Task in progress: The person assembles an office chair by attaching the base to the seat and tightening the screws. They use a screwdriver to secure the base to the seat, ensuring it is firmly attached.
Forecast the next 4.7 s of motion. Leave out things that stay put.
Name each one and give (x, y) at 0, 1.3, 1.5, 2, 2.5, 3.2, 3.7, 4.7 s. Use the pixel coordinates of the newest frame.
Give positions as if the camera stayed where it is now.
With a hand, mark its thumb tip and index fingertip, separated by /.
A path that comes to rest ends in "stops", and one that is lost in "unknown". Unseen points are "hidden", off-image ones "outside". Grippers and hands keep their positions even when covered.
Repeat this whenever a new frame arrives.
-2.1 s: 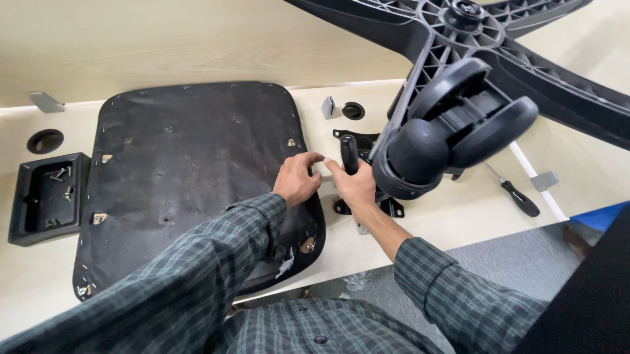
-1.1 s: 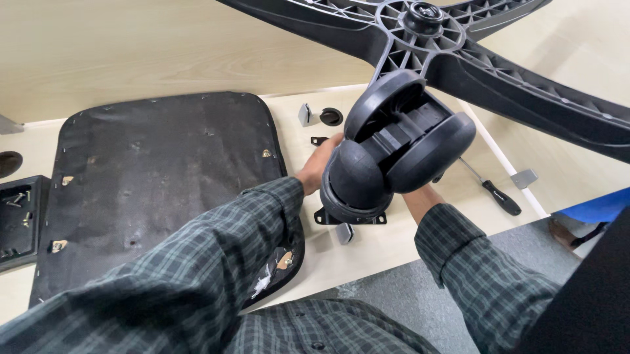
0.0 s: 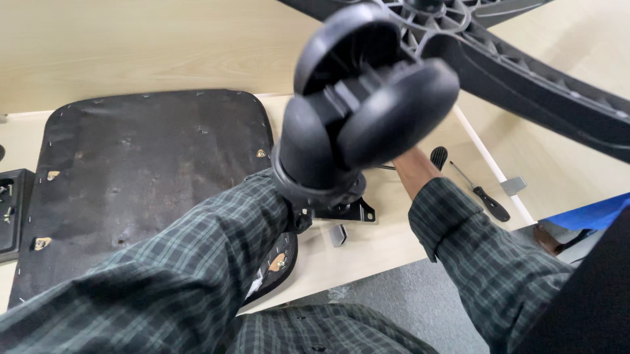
black wheeled chair base with gas cylinder and mounting plate: (389, 69) (201, 56) (204, 65) (203, 68) (191, 70) (168, 67) stops
screwdriver with thick black handle: hidden (225, 53) (225, 60) (217, 89) (249, 146) (262, 170) (239, 187) (231, 194)
left hand: (359, 136)/(360, 123) (186, 120)/(205, 115) (184, 122)/(198, 116) (185, 125)/(195, 120) (167, 165)/(176, 164) (134, 219)/(143, 209) (164, 213)/(158, 211) (163, 210)/(157, 210)
right hand: (375, 84)/(383, 82) (163, 66)/(183, 62) (165, 69)/(180, 66) (162, 76)/(175, 70) (202, 146)/(221, 146) (248, 168)/(258, 154) (215, 186)/(219, 184) (220, 208)/(206, 174)

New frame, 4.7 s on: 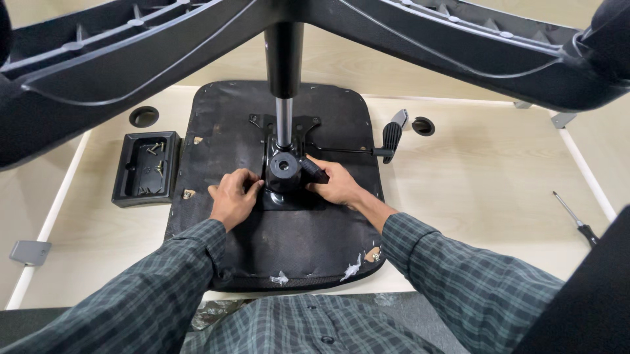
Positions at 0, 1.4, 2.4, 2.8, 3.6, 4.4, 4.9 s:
left hand: (261, 184)/(255, 183) (262, 184)/(256, 184) (261, 182)/(255, 181) (261, 182)/(258, 182) (259, 184)/(255, 184) (255, 164)/(255, 168) (263, 143)/(262, 146)
right hand: (309, 188)/(300, 155) (312, 188)/(316, 189) stops

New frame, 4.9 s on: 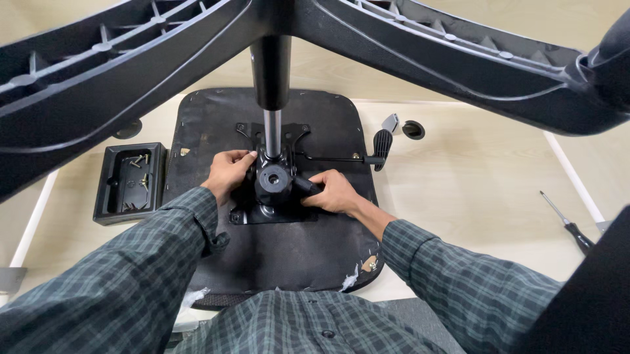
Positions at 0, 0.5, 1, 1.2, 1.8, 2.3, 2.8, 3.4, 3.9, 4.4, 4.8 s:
black wheeled chair base with gas cylinder and mounting plate: (272, 71) (273, 70) (272, 70) (273, 71) (272, 70) (270, 71) (272, 71) (263, 79) (204, 105) stops
screwdriver with thick black handle: (312, 188) (312, 187) (311, 187) (312, 187) (311, 187) (312, 187) (312, 187) (315, 196) (286, 201) (223, 197) (206, 204)
left hand: (254, 152)/(253, 155) (252, 155)/(250, 157) (252, 154)/(251, 158) (253, 154)/(252, 157) (253, 154)/(252, 156) (253, 155)/(252, 156) (252, 155)/(250, 154) (253, 173)/(250, 166) (247, 164)/(245, 165) (192, 185)/(192, 181) (157, 202)/(151, 196)
right hand: (305, 203)/(307, 197) (305, 203)/(307, 197) (306, 203)/(309, 197) (305, 203)/(308, 197) (305, 203)/(307, 197) (304, 201)/(306, 197) (305, 201)/(305, 196) (306, 202)/(313, 200) (266, 202)/(275, 196) (209, 208)/(225, 203) (182, 211)/(194, 206)

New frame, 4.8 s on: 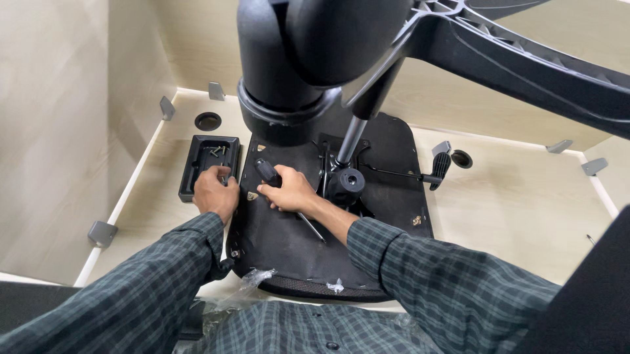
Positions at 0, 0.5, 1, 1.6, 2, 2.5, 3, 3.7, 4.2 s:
screwdriver with thick black handle: (279, 185) (285, 187) (309, 217) (311, 213) (296, 194) (286, 182) (305, 196) (333, 220) (379, 226)
black plastic tray of screws: (211, 166) (216, 166) (217, 167) (211, 176) (202, 166) (238, 159) (259, 176) (286, 224) (337, 252)
left hand: (231, 178)/(226, 172) (236, 185)/(228, 192) (233, 178)/(221, 180) (198, 194)/(178, 183) (184, 180)/(172, 178) (214, 170)/(201, 159) (236, 175)/(228, 179) (252, 183)/(255, 207) (311, 219)/(303, 233)
right hand: (259, 187)/(267, 185) (266, 189)/(271, 185) (275, 186)/(271, 194) (286, 196)/(281, 193) (271, 181)/(274, 181) (258, 167)/(272, 172) (277, 182)/(290, 173) (309, 219)/(309, 208) (360, 234)/(350, 226)

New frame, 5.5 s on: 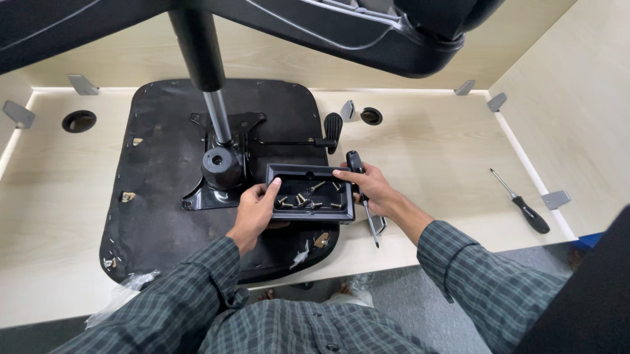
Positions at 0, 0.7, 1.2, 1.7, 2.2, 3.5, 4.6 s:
screwdriver with thick black handle: (360, 184) (368, 180) (373, 175) (371, 173) (349, 158) (363, 169) (374, 158)
black plastic tray of screws: (309, 193) (314, 192) (324, 194) (321, 194) (374, 176) stops
left hand: (275, 181)/(279, 193) (289, 178)/(276, 177) (296, 192)/(285, 189) (297, 195)/(286, 188) (284, 178)/(277, 177) (277, 184)/(275, 184) (278, 186)/(276, 182)
right hand: (335, 172)/(338, 168) (347, 170)/(351, 166) (349, 167)/(354, 160) (344, 170)/(354, 167) (331, 160)/(339, 160) (363, 177)/(361, 168) (352, 168)/(361, 165)

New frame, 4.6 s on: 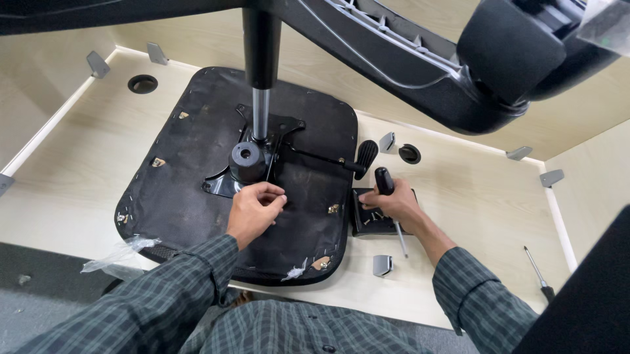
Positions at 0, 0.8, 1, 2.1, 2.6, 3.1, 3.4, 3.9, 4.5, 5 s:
screwdriver with thick black handle: (389, 196) (311, 194) (309, 189) (298, 185) (296, 184) (295, 149) (301, 148) (291, 148) (285, 149) (281, 147)
left hand: (284, 199)/(284, 195) (260, 197)/(265, 190) (251, 197)/(257, 191) (264, 202)/(267, 193) (267, 199)/(268, 191) (272, 200)/(269, 196) (271, 195)/(268, 193) (271, 201)/(269, 192) stops
right hand: (363, 200)/(374, 199) (289, 175)/(297, 180) (304, 163)/(306, 171) (276, 194)/(288, 189) (275, 190)/(283, 186) (281, 133)/(287, 140) (291, 130)/(295, 138) (281, 134)/(284, 140) (274, 142)/(275, 148) (273, 149)/(272, 138)

